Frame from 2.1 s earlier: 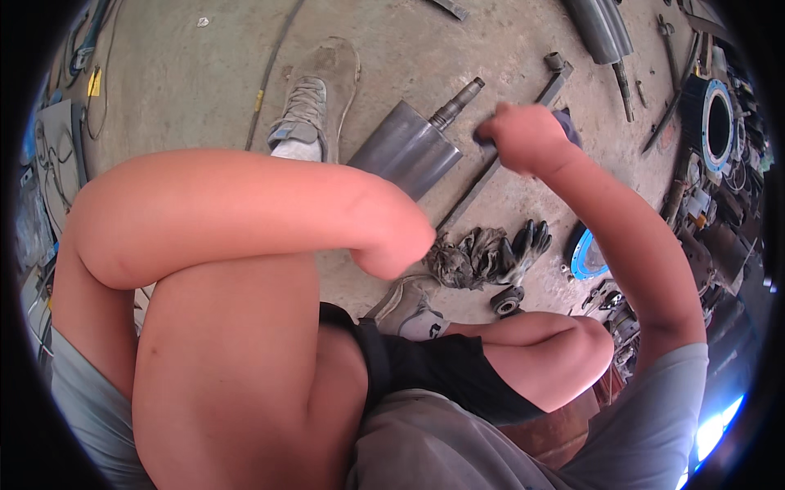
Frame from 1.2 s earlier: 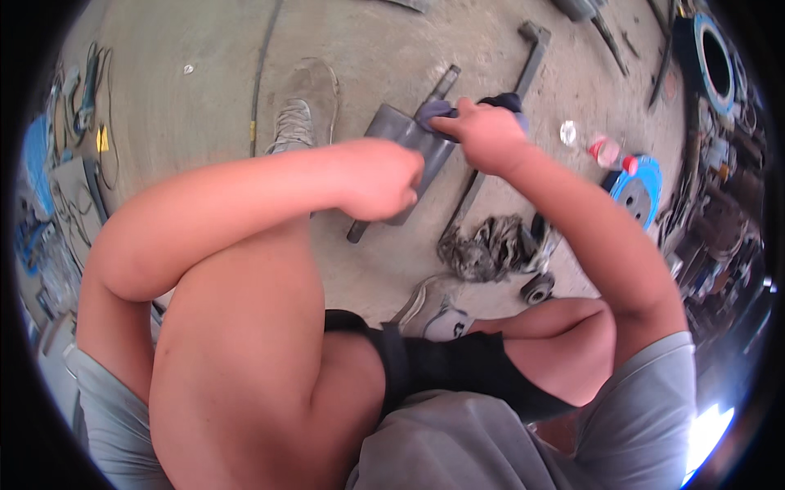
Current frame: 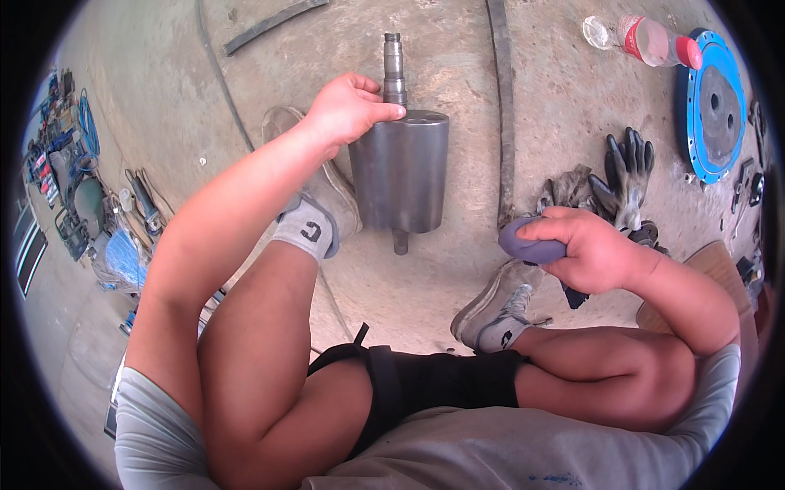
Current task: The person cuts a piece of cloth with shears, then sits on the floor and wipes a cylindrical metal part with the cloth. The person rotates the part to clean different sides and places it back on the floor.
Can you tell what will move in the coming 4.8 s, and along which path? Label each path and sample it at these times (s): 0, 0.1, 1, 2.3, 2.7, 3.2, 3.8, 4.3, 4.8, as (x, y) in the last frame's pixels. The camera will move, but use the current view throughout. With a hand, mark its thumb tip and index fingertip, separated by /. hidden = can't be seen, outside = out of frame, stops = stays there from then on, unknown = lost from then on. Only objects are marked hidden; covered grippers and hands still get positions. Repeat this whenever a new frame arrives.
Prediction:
purple-gray cloth: (535, 245) (537, 245) (536, 236) (418, 14) outside (551, 173) (469, 183) (397, 337) (348, 341)
metal rotor with shaft: (400, 169) (401, 168) (398, 168) (260, 278) (260, 278) (398, 168) (406, 270) (345, 356) (329, 397)
left hand: (401, 111)/(380, 93) (403, 103)/(379, 92) (367, 91)/(372, 90) (195, 97)/(315, 47) (309, 110)/(445, 71) (415, 36)/(397, 53) (307, 114)/(339, 162) (245, 362)/(288, 368) (268, 399)/(309, 384)
right hand: (554, 265)/(523, 239) (556, 264)/(524, 236) (550, 253)/(524, 230) outside outside (545, 140)/(532, 119) (460, 184)/(428, 112) (407, 363)/(359, 282) (343, 347)/(340, 332)

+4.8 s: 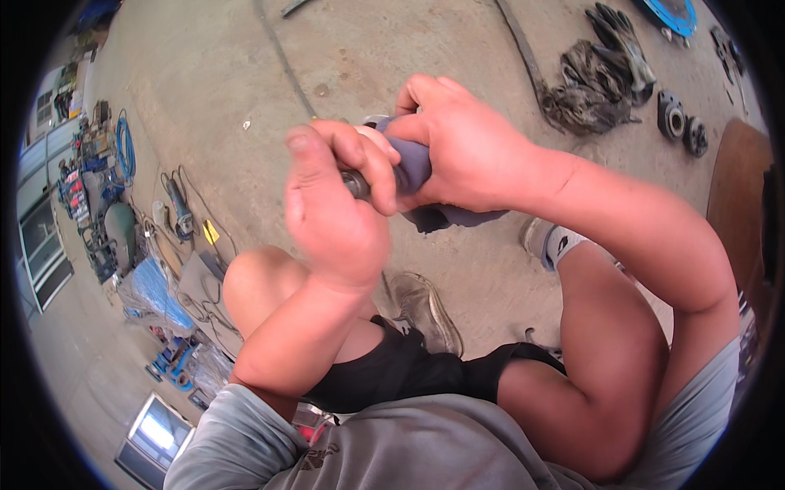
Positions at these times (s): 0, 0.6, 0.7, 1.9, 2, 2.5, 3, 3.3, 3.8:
purple-gray cloth: (415, 171) (434, 167) (433, 165) (430, 197) (415, 194) (412, 190) (455, 216) (436, 203) (469, 224)
metal rotor with shaft: (390, 178) (431, 200) (434, 200) (398, 176) (392, 177) (384, 184) (399, 181) (392, 184) (393, 173)
left hand: (282, 132)/(358, 154) (304, 139)/(380, 172) (305, 143)/(380, 176) (256, 159)/(322, 177) (262, 162)/(323, 183) (270, 168)/(331, 192) (280, 189)/(339, 217) (281, 189)/(339, 216) (313, 200)/(371, 226)
right hand: (407, 193)/(403, 150) (430, 199)/(419, 157) (436, 190)/(419, 154) (447, 230)/(433, 194) (433, 225)/(419, 192) (438, 210)/(418, 185) (469, 249)/(447, 231) (451, 228)/(426, 211) (455, 248)/(426, 219)

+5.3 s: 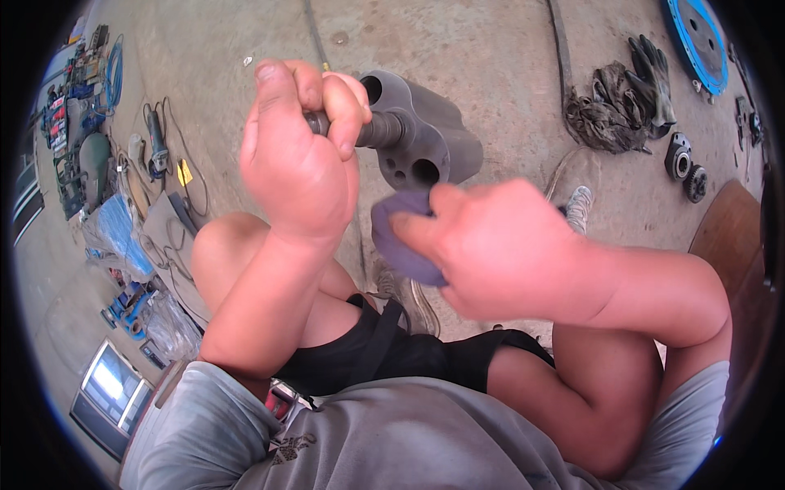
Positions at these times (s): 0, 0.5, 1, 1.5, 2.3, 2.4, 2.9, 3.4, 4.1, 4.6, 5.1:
purple-gray cloth: (405, 239) (438, 97) (418, 246) (564, 139) (476, 123) (492, 104) (506, 130) (504, 92) (497, 100) (488, 129) (499, 115)
metal rotor with shaft: (417, 132) (426, 147) (416, 129) (460, 102) (486, 82) (476, 95) (471, 102) (467, 108) (454, 109) (458, 107) (460, 113)
left hand: (256, 61)/(314, 90) (267, 76)/(326, 114) (253, 54)/(314, 81) (395, 85)/(412, 24) (434, 53)/(412, 35) (437, 57)/(413, 36) (427, 70)/(401, 43) (422, 80)/(395, 52) (416, 84)/(385, 58) (425, 91)/(396, 67) (433, 101)/(394, 69)
right hand: (458, 255)/(422, 222) (479, 116)/(444, 93) (461, 268)/(430, 236) (549, 156)/(529, 103) (500, 184)/(481, 138) (517, 149)/(502, 105) (536, 164)/(512, 128) (520, 144)/(498, 107) (514, 157)/(495, 112) (514, 190)/(493, 146) (525, 151)/(502, 108)

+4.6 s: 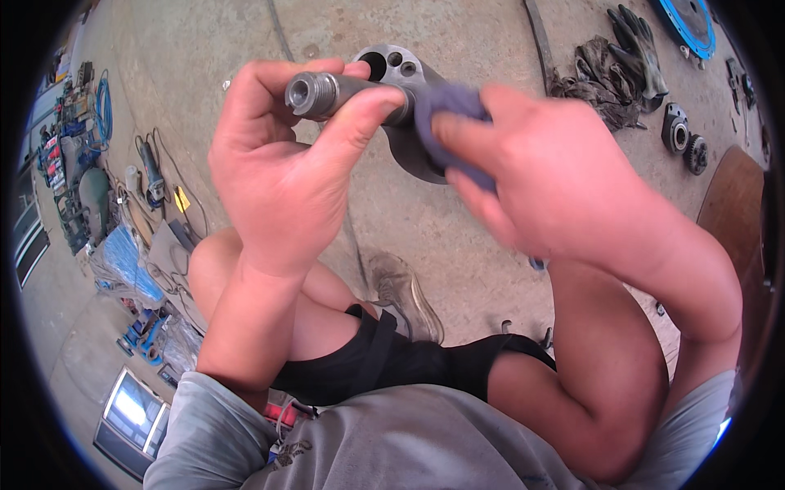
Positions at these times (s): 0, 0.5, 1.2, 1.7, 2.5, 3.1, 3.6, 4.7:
purple-gray cloth: (450, 129) (459, 112) (549, 149) (538, 115) (429, 147) (472, 150) (455, 112) (607, 184)
metal rotor with shaft: (405, 113) (407, 119) (412, 118) (421, 125) (408, 144) (418, 136) (404, 130) (379, 53)
left hand: (368, 102)/(331, 83) (376, 112)/(330, 85) (356, 116)/(324, 84) (379, 142)/(342, 95) (394, 183)/(359, 122) (369, 175)/(351, 119) (359, 145)/(340, 92) outside
right hand: (486, 191)/(458, 147) (493, 148)/(461, 105) (522, 143)/(478, 125) (559, 62)/(523, 71) (439, 137)/(422, 106) (482, 201)/(450, 168) (472, 190)/(444, 155) (656, 157)/(636, 135)

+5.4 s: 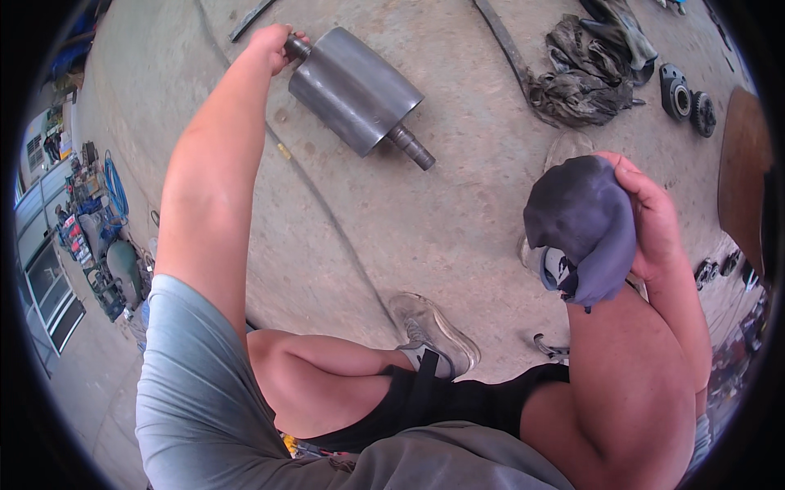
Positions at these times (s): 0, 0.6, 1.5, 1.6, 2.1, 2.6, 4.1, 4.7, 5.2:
purple-gray cloth: (581, 227) (532, 159) (421, 162) (424, 160) (473, 111) (418, 151) (459, 120) (397, 161) (414, 145)
left hand: (288, 26)/(292, 29) (227, 292)/(212, 225) (276, 423)/(253, 362) (271, 425)/(258, 367) (273, 416)/(254, 363) (306, 427)/(290, 376) (307, 433)/(289, 379) (322, 430)/(311, 378) (322, 438)/(310, 383)
right hand: (622, 166)/(591, 155) (544, 129)/(507, 97) (401, 136)/(413, 119) (403, 135)/(414, 120) (453, 90)/(453, 88) (398, 146)/(414, 129) (479, 125)/(452, 106) (424, 166)/(393, 164) (448, 138)/(402, 139)

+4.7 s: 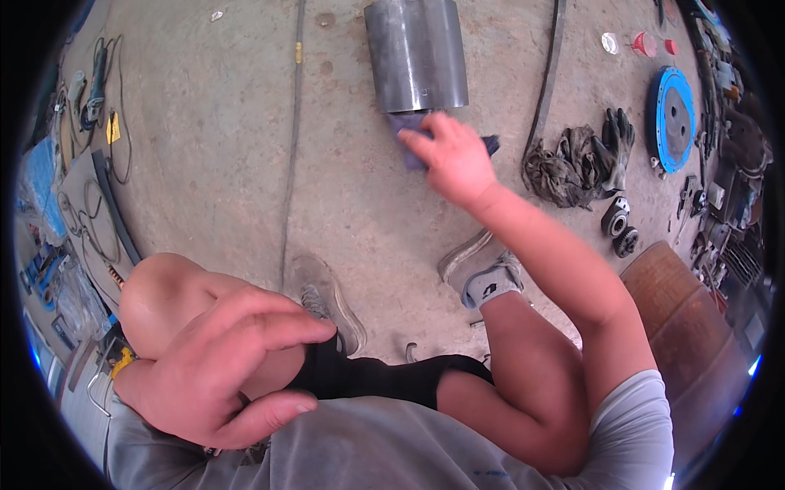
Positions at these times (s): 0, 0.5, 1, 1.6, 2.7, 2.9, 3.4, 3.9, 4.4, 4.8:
purple-gray cloth: (415, 137) (434, 134) (438, 143) (460, 154) (389, 244) (384, 263) (444, 153) (418, 134) (451, 130) (473, 128)
left hand: (310, 406)/(316, 331) (295, 415)/(302, 338) (299, 414)/(307, 335) (296, 413)/(302, 328) (367, 254)/(366, 206) (360, 269)/(377, 211) (336, 326)/(354, 277) (337, 320)/(350, 271) (339, 303)/(351, 256) (345, 304)/(352, 256)
right hand: (433, 156)/(410, 138) (463, 149)/(432, 124) (440, 146)/(433, 127) (465, 155)/(458, 130) (411, 285)/(414, 172) (394, 301)/(388, 169) (439, 135)/(444, 128) (421, 154)/(419, 134) (455, 153)/(443, 128) (476, 144)/(468, 114)

